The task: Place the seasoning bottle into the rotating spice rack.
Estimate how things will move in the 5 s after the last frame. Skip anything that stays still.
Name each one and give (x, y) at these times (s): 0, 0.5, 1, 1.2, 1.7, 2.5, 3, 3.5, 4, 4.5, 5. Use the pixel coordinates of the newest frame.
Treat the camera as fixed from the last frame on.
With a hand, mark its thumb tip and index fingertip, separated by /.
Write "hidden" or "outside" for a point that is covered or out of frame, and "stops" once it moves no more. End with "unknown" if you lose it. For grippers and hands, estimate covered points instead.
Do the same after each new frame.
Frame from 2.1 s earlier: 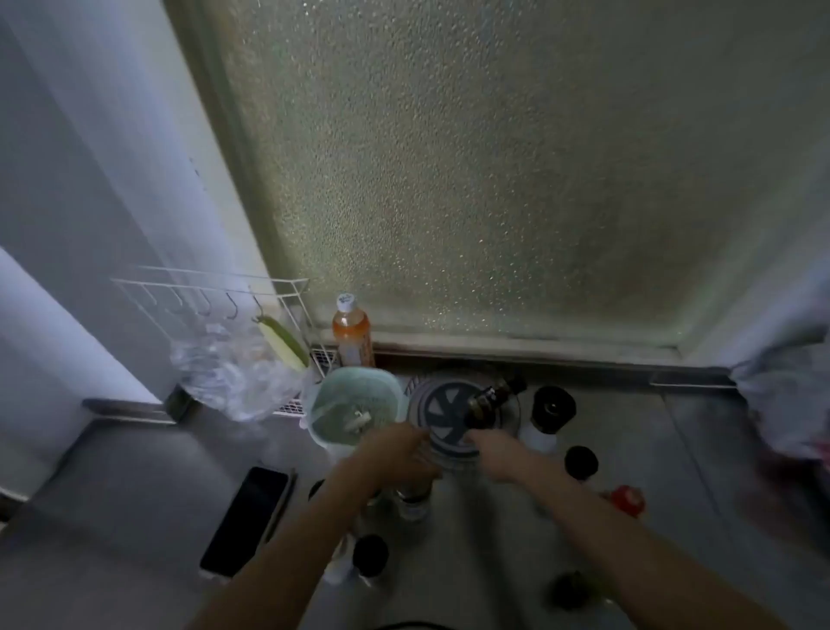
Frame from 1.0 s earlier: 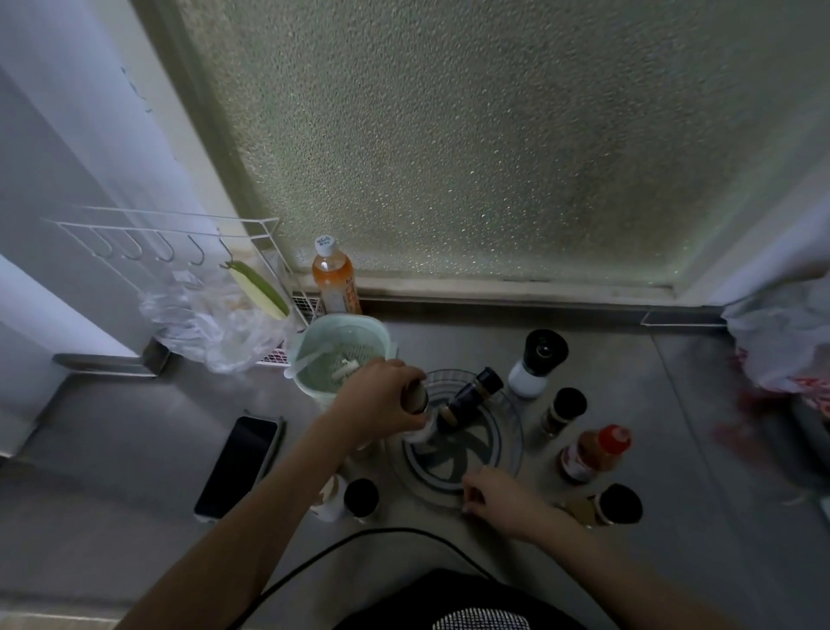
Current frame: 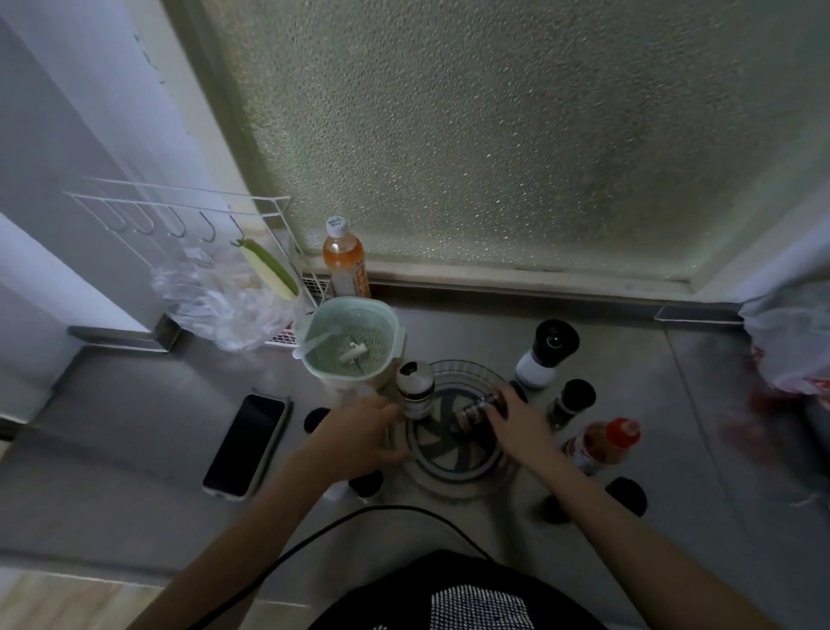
black-capped spice jar with dark label: (488, 407) (488, 391) (477, 389) (471, 391) (482, 415) (478, 371) (476, 383) (483, 406) stops
black-capped spice jar: (367, 485) (367, 491) (395, 432) (408, 422) (409, 407) (419, 387) stops
black-capped spice jar: (571, 403) (571, 403) (571, 403) (571, 403) (571, 403) (571, 403) (571, 403) (571, 403) (564, 415) (503, 411) (509, 419)
red-capped sauce bottle: (602, 444) (602, 444) (602, 444) (602, 444) (602, 444) (602, 444) (602, 444) (602, 444) (602, 444) (602, 444) (594, 459)
left hand: (411, 449)/(399, 419) (376, 491)/(398, 450) (395, 438)/(401, 427) (413, 430)/(418, 410) (397, 413)/(416, 381) (399, 462)/(396, 447) (403, 461)/(399, 437) (429, 520)/(428, 502) (425, 486)/(420, 462) (428, 490)/(422, 467) (441, 493)/(430, 476)
right hand: (487, 402)/(492, 379) (477, 392)/(471, 393) (472, 409)/(461, 396) (472, 418)/(452, 394) (507, 449)/(471, 424) (471, 359)/(476, 333) (471, 374)/(474, 349) (583, 343)/(571, 326) (561, 398)/(566, 388) (500, 404)/(509, 370) (592, 442)/(600, 424)

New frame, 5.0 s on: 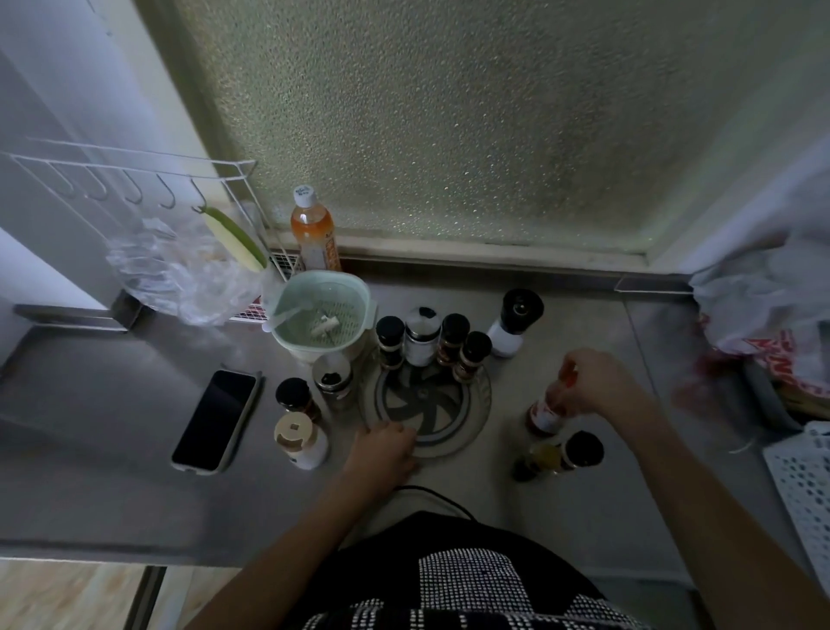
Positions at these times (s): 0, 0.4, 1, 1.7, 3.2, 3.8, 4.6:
red-capped sauce bottle: (552, 404) (472, 375) (444, 357) stops
black-capped spice jar with pale label: (577, 451) (577, 451) (577, 451) (512, 361) (478, 367) stops
black-topped white salt grinder: (515, 321) (515, 321) (515, 321) (515, 321) (506, 265) (405, 379) (407, 345)
left hand: (414, 456)/(403, 441) (414, 455)/(402, 443) (414, 456)/(410, 451) (411, 455)/(414, 452) (412, 455)/(411, 453) (405, 453)/(404, 453) (416, 438)/(417, 438)
right hand: (555, 399)/(562, 383) (477, 371)/(474, 353) (580, 443)/(574, 399) (503, 367)/(511, 346) (499, 283)/(513, 235) (411, 387)/(394, 344) (527, 470)/(518, 438)

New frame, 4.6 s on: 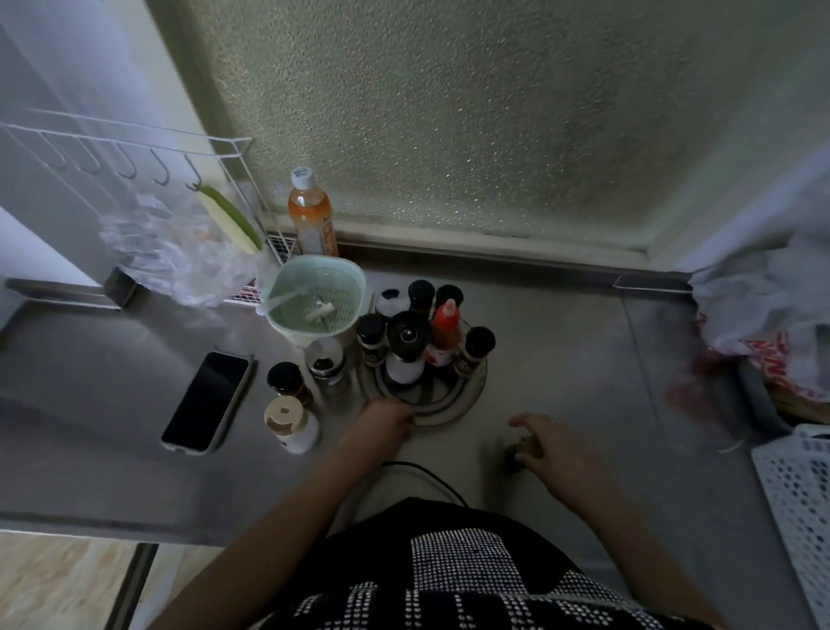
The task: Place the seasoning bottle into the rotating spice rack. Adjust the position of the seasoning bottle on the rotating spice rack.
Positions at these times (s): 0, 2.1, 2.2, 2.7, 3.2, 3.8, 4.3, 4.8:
white bottle with beige cap: (292, 423) (353, 369) (368, 361) (360, 355) (365, 365) (368, 370) (364, 352) (364, 352)
left hand: (407, 426)/(409, 426) (378, 446)/(398, 404) (374, 444)/(393, 401) (374, 439)/(392, 396) (373, 437)/(389, 394) (380, 437)/(382, 405) (378, 432)/(386, 390) (378, 438)/(389, 394)
right hand: (516, 461)/(509, 430) (355, 377)/(345, 337) (373, 366)/(354, 334) (365, 346)/(348, 329) (369, 342)/(362, 332) (370, 343)/(369, 341) (352, 355)/(323, 313) (338, 387)/(316, 349)

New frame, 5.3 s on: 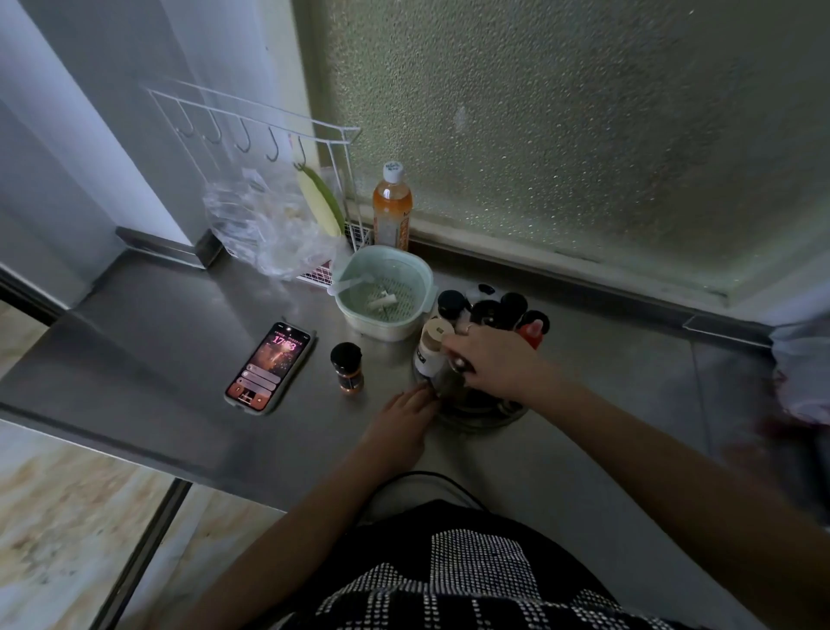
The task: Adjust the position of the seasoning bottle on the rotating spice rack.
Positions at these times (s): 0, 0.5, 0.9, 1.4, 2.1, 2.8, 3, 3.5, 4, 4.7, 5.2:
clear round rotating spice rack: (477, 394) (477, 394) (477, 394) (477, 394) (477, 394) (477, 394) (482, 383) (485, 378) stops
black-capped jar of red spice: (348, 366) (348, 366) (348, 366) (360, 379) (487, 395) (477, 397) (477, 397) (477, 397) (477, 397) hidden hidden
left hand: (419, 430)/(439, 392) (417, 432)/(440, 399) (428, 425)/(440, 396) (422, 430)/(428, 413) (426, 425)/(439, 400) (434, 422)/(431, 398) (439, 402)/(427, 379) (461, 393)/(443, 339) (448, 391)/(430, 347) (502, 390)/(504, 346) (495, 364)/(489, 349)
right hand: (462, 367)/(450, 348) (462, 387)/(443, 332) (415, 372)/(403, 318) (368, 372)/(352, 362) (491, 399)/(476, 382) (552, 401)/(557, 382) (527, 424)/(532, 383) (538, 392)/(541, 372) (559, 403)/(552, 377) (519, 352)/(523, 331) (532, 352)/(536, 335)

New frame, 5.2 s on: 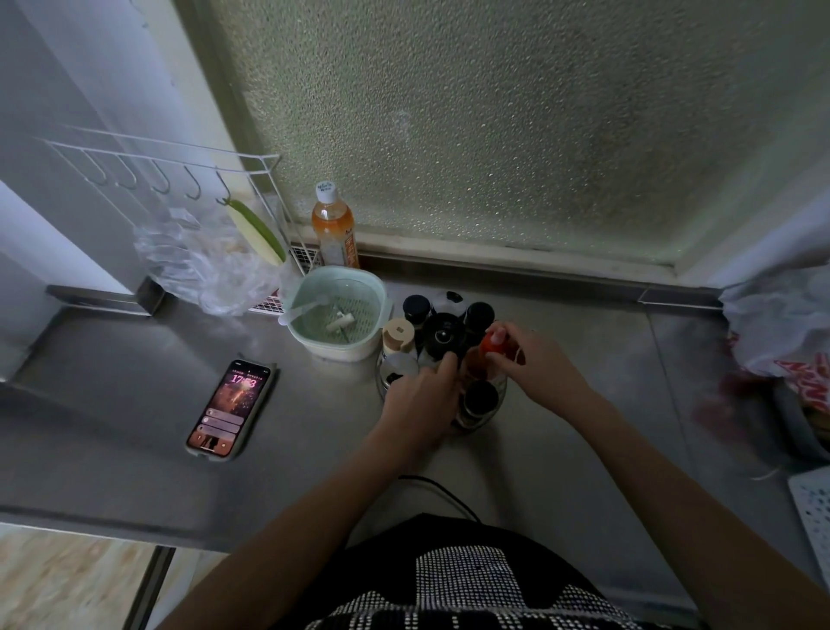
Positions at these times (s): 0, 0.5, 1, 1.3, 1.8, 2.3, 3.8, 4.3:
silver-topped shaker of white seasoning: (450, 303) (450, 303) (450, 303) (450, 303) (450, 303) (450, 303) (446, 305) (476, 265)
red-capped sauce bottle: (488, 352) (533, 362) (511, 369) stops
black-capped spice jar with pale label: (476, 403) (476, 403) (476, 403) (472, 403) (461, 376) (432, 389) stops
slim dark bottle with yellow cap: (441, 377) (434, 377) (430, 377) (431, 374) (429, 369) (418, 356) (355, 368) (363, 374)
black-capped jar of red spice: hidden (425, 423) (421, 429) (422, 427) (429, 424) (445, 397) (376, 401) (383, 409)
left hand: (454, 373)/(447, 358) (442, 361)/(428, 360) (437, 366)/(424, 366) (436, 370)/(425, 364) (438, 365)/(425, 358) (432, 350)/(413, 344) (399, 372)/(367, 366) (406, 381)/(377, 375)
right hand: (489, 355)/(490, 337) (539, 336)/(562, 330) (534, 349)/(553, 323) (464, 414)/(470, 381) (454, 390)/(467, 354) (439, 413)/(445, 381) (455, 318)/(434, 299) (485, 283)/(476, 243)

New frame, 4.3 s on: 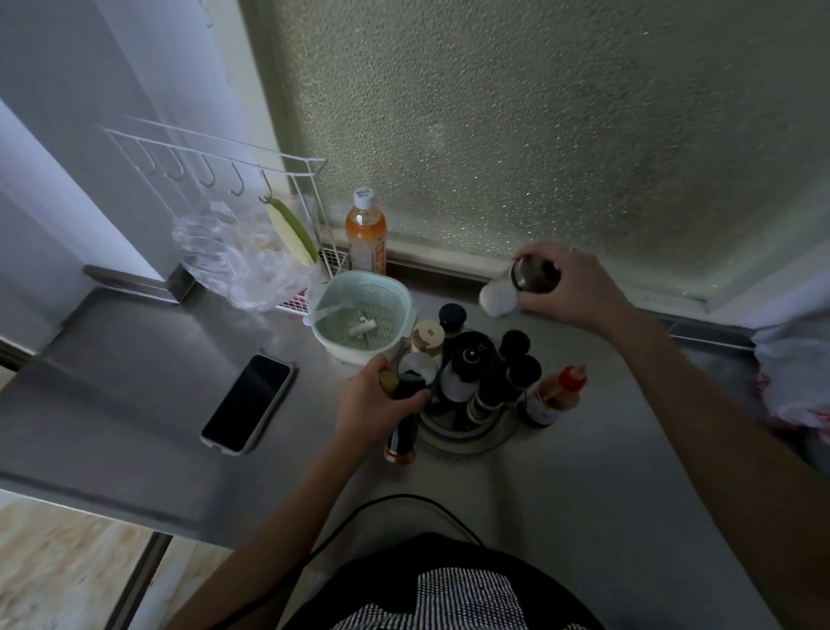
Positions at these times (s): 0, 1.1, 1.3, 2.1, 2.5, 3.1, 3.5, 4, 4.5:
black-capped spice jar with dark label: (512, 348) (512, 348) (512, 348) (512, 348) (512, 348) (512, 348) (512, 348) (512, 348) (483, 390)
silver-topped shaker of white seasoning: (516, 286) (429, 407) stops
black-topped white salt grinder: (467, 365) (467, 365) (467, 365) (467, 365) (497, 364) (458, 423) (445, 416) stops
slim dark bottle with yellow cap: (388, 383) (378, 389) (383, 392) (390, 401) (386, 403) (385, 403) (397, 397) (383, 394) (387, 404)
left hand: (428, 394)/(400, 385) (416, 391)/(383, 390) (421, 393)/(385, 394) (432, 403)/(408, 377) (424, 406)/(403, 383) (424, 406)/(404, 382) (440, 402)/(417, 370) (427, 396)/(402, 370) (430, 406)/(406, 376)
right hand: (518, 303)/(511, 262) (470, 380)/(474, 366) (523, 353)/(527, 343) (455, 379)/(460, 337) (483, 361)/(497, 311) (448, 433)/(446, 385) (498, 346)/(492, 333) (501, 371)/(515, 373) (476, 366)/(488, 379)

